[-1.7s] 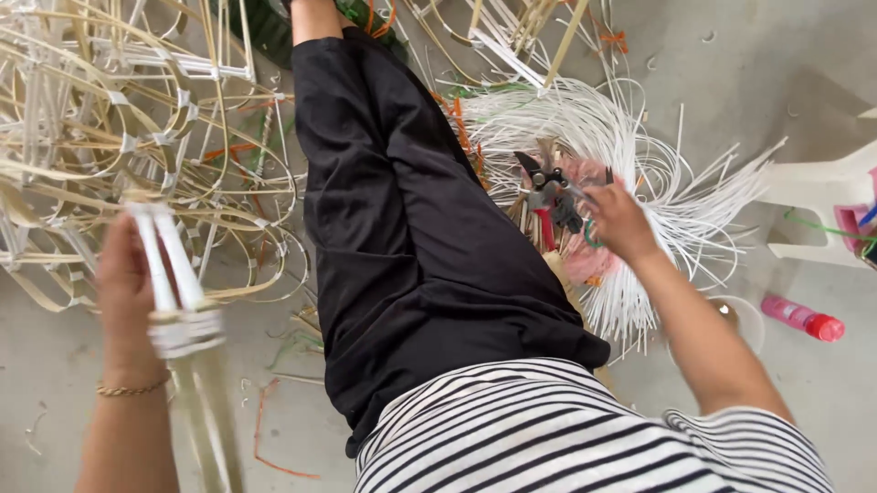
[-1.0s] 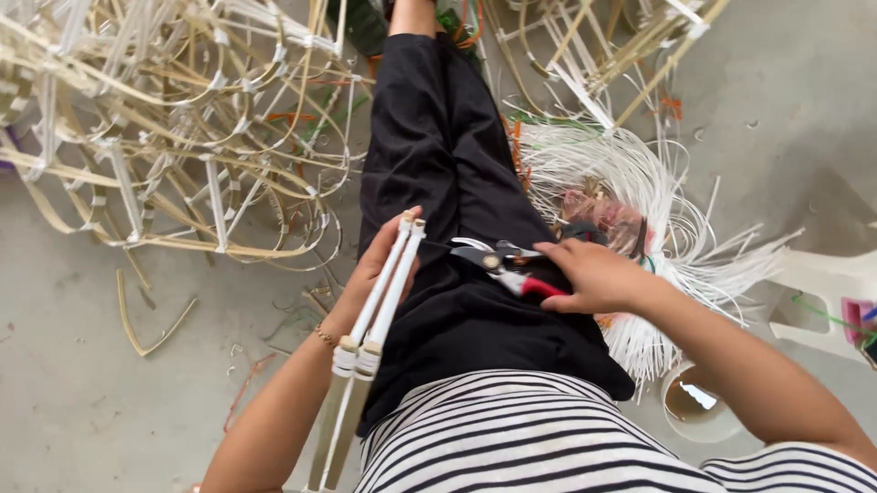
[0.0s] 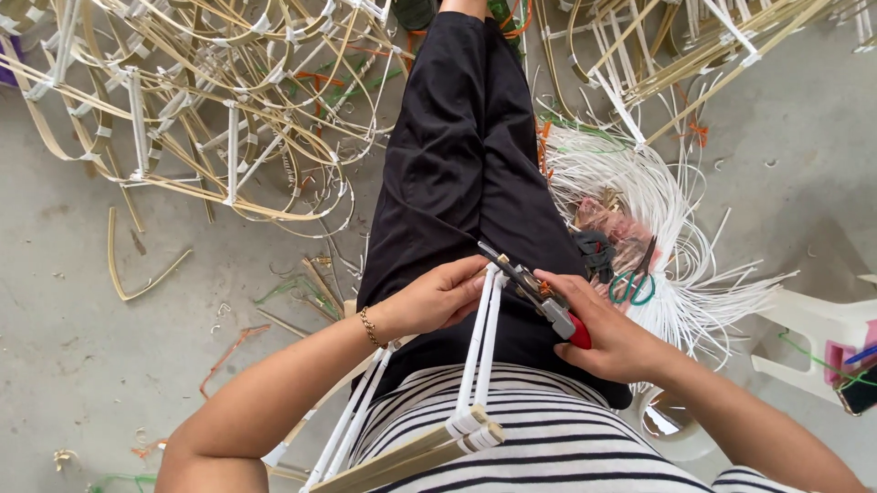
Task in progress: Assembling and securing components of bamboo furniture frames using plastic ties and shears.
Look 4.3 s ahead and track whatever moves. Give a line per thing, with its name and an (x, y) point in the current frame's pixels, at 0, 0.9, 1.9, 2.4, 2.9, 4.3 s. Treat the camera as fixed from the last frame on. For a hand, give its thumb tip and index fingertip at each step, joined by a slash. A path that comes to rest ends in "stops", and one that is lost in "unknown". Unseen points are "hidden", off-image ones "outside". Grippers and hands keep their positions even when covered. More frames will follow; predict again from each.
red-handled pruning shears: (545, 301) (537, 313) (606, 251) (609, 250) (612, 264) (612, 264)
U-shaped bamboo frame with white crossbars: (418, 404) (400, 399) (349, 278) hidden hidden hidden
U-shaped bamboo frame with white crossbars: hidden hidden hidden hidden outside (452, 182)
left hand: (488, 278)/(505, 281) (483, 289)/(499, 288) (310, 85)/(335, 90) (249, 55)/(179, 14) (409, 171)/(404, 151) (395, 191)/(397, 165)
right hand: (558, 351)/(538, 268) (538, 349)/(534, 298) (591, 289)/(584, 259) (612, 247)/(638, 224) (642, 106)/(659, 90) (513, 334)/(558, 253)

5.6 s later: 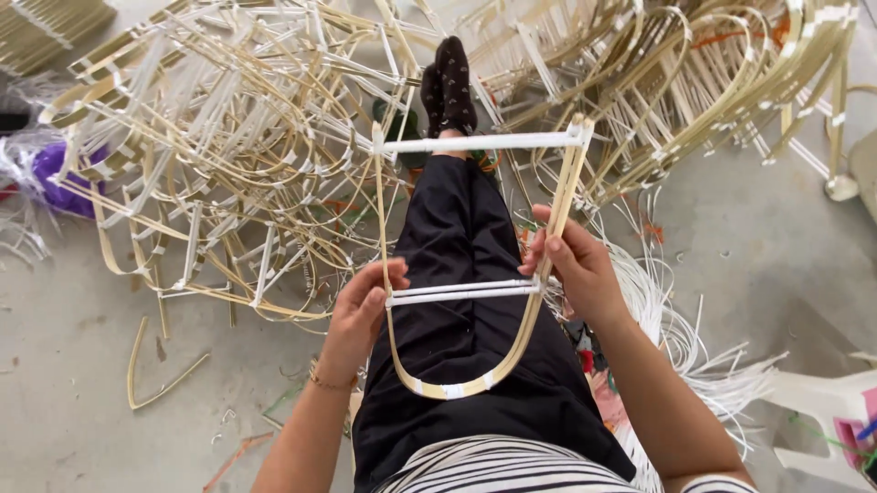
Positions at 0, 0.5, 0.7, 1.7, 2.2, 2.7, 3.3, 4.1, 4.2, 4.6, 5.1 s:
red-handled pruning shears: (581, 348) (581, 348) (581, 348) (581, 348) (581, 348) (581, 348) (602, 332) (627, 374) (637, 372) (583, 334) (584, 339)
U-shaped bamboo frame with white crossbars: (469, 267) (451, 288) (446, 290) (392, 314) (392, 311) (389, 307) (350, 375) (406, 454) (396, 456) (274, 233) (274, 233)
left hand: (382, 285)/(397, 257) (322, 247)/(348, 222) (316, 251)/(343, 227) (263, 222)/(221, 217) (272, 234)/(223, 217) (258, 225)/(265, 208) (426, 266)/(433, 272) (455, 310)/(471, 292) (422, 290)/(435, 267) (205, 117)/(172, 119) (460, 300)/(445, 266)
right hand: (554, 238)/(538, 210) (525, 302)/(517, 257) (518, 311)/(512, 262) (457, 350)/(457, 294) (459, 339)/(459, 283) (465, 338)/(471, 278) (587, 355)/(623, 327) (631, 384)/(628, 383) (638, 387)/(631, 380) (597, 363)/(613, 335) (601, 186)/(613, 175)

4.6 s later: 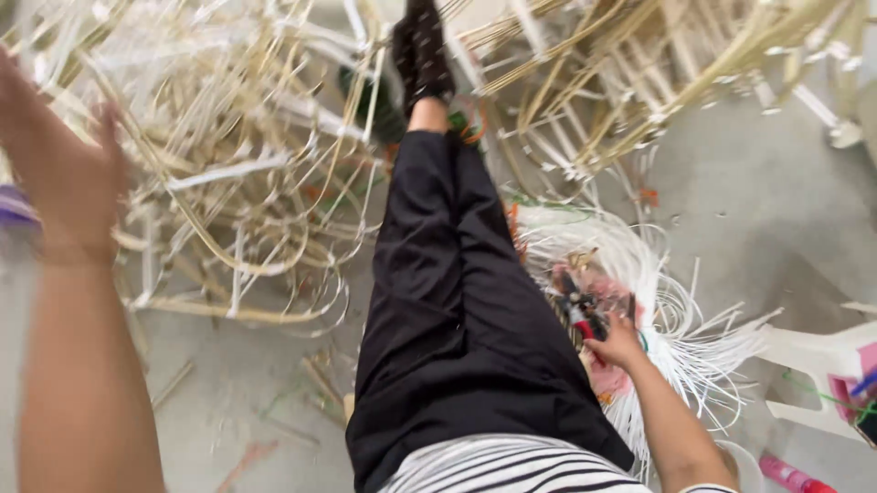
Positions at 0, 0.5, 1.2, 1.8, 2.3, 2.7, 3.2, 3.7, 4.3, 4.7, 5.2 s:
U-shaped bamboo frame with white crossbars: hidden hidden hidden (651, 99) (508, 241) (479, 229) (475, 249) (466, 263) (453, 277) (449, 291) (329, 306)
left hand: (125, 118)/(86, 123) (448, 292)/(429, 256) (446, 275)/(430, 248) (445, 272)/(428, 248) (401, 244)/(432, 232) (415, 278)/(415, 253) (400, 294)/(382, 262) (383, 291)/(398, 269) (366, 302)/(389, 280) (360, 279)/(379, 256) (357, 165)/(372, 163)
right hand: (593, 336)/(609, 306) (593, 151)/(606, 138) (583, 118)/(605, 109) (590, 180)/(589, 180) (581, 279)/(571, 270) (554, 282)/(565, 218) (528, 287)/(530, 245) (535, 285)/(515, 263) (533, 302)/(514, 303) (526, 310)/(510, 308) (617, 267)/(617, 247)

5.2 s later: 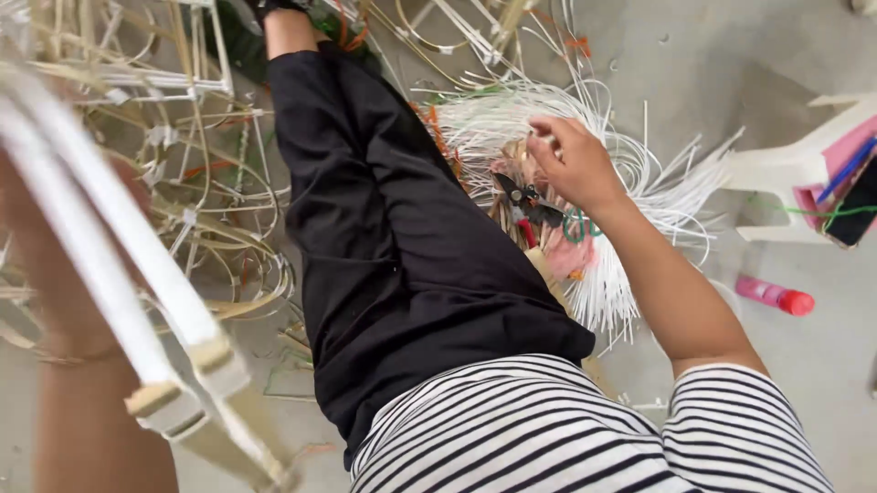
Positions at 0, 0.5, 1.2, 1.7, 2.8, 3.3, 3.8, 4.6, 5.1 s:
red-handled pruning shears: (521, 205) (521, 205) (485, 231) (456, 260) (431, 307) (440, 293) (412, 189) (459, 259) (463, 286)
U-shaped bamboo frame with white crossbars: (164, 342) (307, 361) (329, 409) (342, 480) (362, 473) (353, 441) (275, 339) (360, 447) (365, 458)
left hand: (106, 167)/(142, 151) (343, 242)/(360, 256) (336, 275)/(348, 269) (352, 320)/(367, 324) (362, 314)/(379, 299) (373, 308)/(390, 300) (166, 226)/(150, 206) (371, 283)/(377, 294) (379, 299)/(387, 277)
right hand: (525, 159)/(522, 136) (560, 201)/(554, 192) (511, 277)/(489, 223) (464, 321)/(452, 301) (469, 344)/(411, 282) (464, 322)/(436, 281) (395, 271)/(373, 224) (485, 315)/(447, 248) (490, 344)/(451, 272)

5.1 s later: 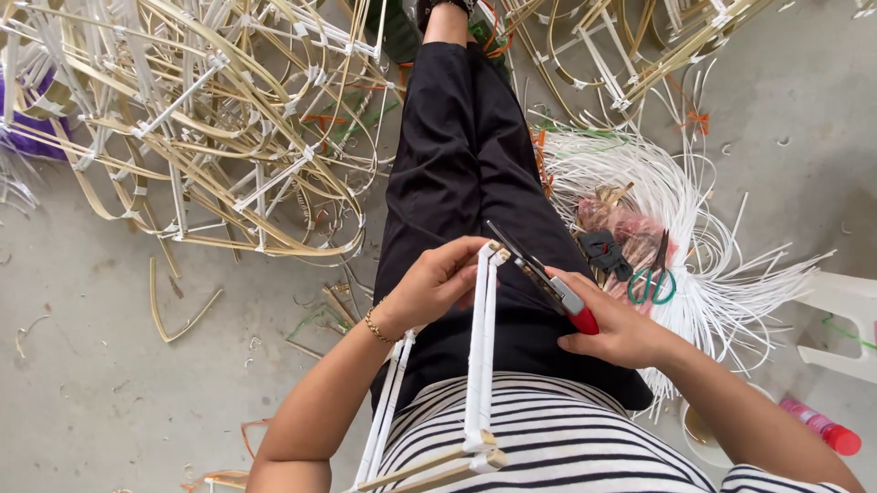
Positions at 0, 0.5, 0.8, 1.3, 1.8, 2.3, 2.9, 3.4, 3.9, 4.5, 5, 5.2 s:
red-handled pruning shears: (551, 285) (558, 294) (537, 292) (533, 291) (525, 288) (515, 284) (532, 290) (517, 290) (636, 235) (605, 258) hidden hidden
U-shaped bamboo frame with white crossbars: (425, 404) (428, 403) (422, 401) (419, 405) (417, 404) (416, 396) (404, 380) (413, 388) (329, 261) (400, 183) (435, 160) (479, 163)
left hand: (483, 265)/(496, 248) (484, 259)/(497, 242) (468, 256)/(480, 248) (465, 263)/(477, 252) (463, 264)/(474, 259) (460, 262)/(473, 258) (467, 266)/(481, 268) (466, 272)/(480, 273) (271, 59)/(292, 56) (235, 8)/(265, 41) (290, 58)/(302, 59) (407, 258)/(401, 202)
right hand: (562, 346)/(544, 269) (566, 352)/(548, 273) (551, 346)/(530, 266) (547, 346)/(521, 267) (542, 335)/(515, 268) (527, 319)/(514, 272) (535, 338)/(528, 291) (537, 322)/(525, 288) (622, 258)/(632, 259) (596, 279)/(603, 263) (519, 228)/(513, 196) (542, 228)/(529, 201)

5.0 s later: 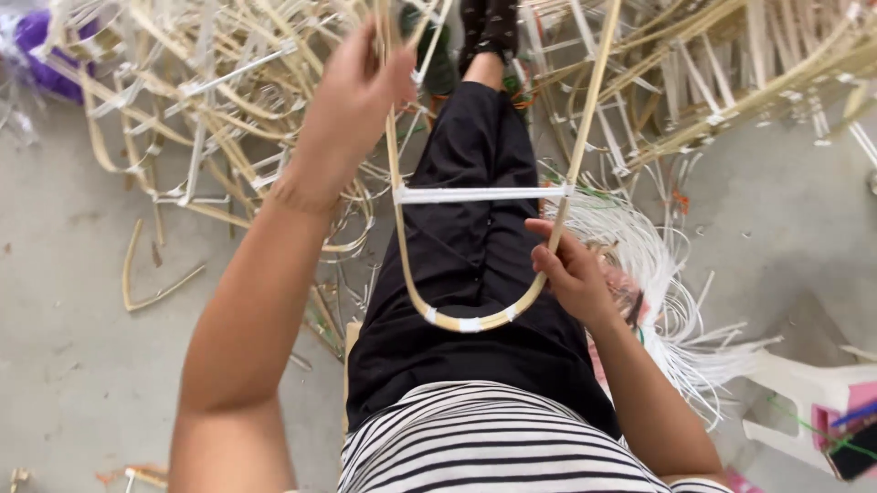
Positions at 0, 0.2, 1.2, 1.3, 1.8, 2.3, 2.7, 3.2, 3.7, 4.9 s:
U-shaped bamboo frame with white crossbars: (485, 171) (519, 184) (472, 129) (355, 60) hidden hidden hidden hidden hidden hidden
U-shaped bamboo frame with white crossbars: hidden hidden hidden hidden hidden (726, 89) (578, 172) (501, 165) (508, 165) (513, 195)
left hand: (398, 56)/(401, 60) (447, 249)/(448, 201) (404, 218)/(409, 184) (326, 155)/(328, 124) (467, 231)/(456, 189) (481, 228)/(476, 203) (464, 171)/(498, 177) (432, 212)/(440, 192) (422, 235)/(425, 204) (422, 247)/(430, 220)
right hand: (540, 249)/(536, 222) (558, 254)/(547, 230) (570, 233)/(559, 205) (566, 229)/(555, 204) (651, 157)/(664, 148) (715, 143)/(713, 141) (628, 213)/(635, 207) (539, 279)/(544, 204) (558, 246)/(568, 207) (597, 199)/(597, 156)

